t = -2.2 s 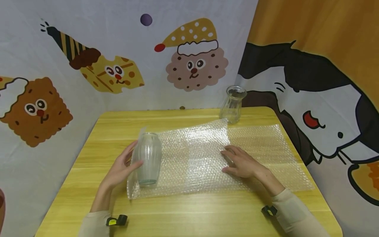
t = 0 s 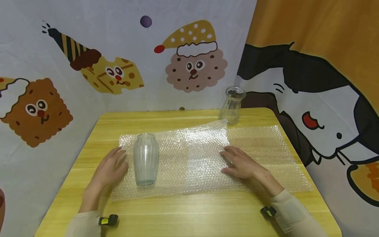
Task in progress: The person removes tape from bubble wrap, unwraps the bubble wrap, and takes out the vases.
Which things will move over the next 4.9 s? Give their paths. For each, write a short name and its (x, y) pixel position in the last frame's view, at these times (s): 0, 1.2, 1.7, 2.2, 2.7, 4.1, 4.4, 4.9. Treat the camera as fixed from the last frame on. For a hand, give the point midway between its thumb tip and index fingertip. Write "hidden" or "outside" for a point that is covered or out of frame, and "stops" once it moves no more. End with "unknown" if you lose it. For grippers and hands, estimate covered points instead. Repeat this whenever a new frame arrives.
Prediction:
ribbed clear glass vase: (146, 159) (146, 160) (147, 160) (147, 160) (148, 150) (154, 110) (155, 107) (157, 106)
left hand: (126, 157) (144, 143) (146, 144) (146, 143) (145, 132) (149, 96) (151, 95) (154, 96)

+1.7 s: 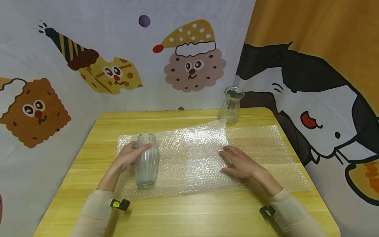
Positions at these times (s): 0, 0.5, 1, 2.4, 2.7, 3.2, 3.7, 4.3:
ribbed clear glass vase: (146, 160) (146, 160) (147, 150) (153, 110) (154, 107) (155, 106) (157, 107) (156, 109)
left hand: (145, 144) (145, 143) (144, 132) (148, 97) (150, 95) (152, 96) (155, 98) (155, 99)

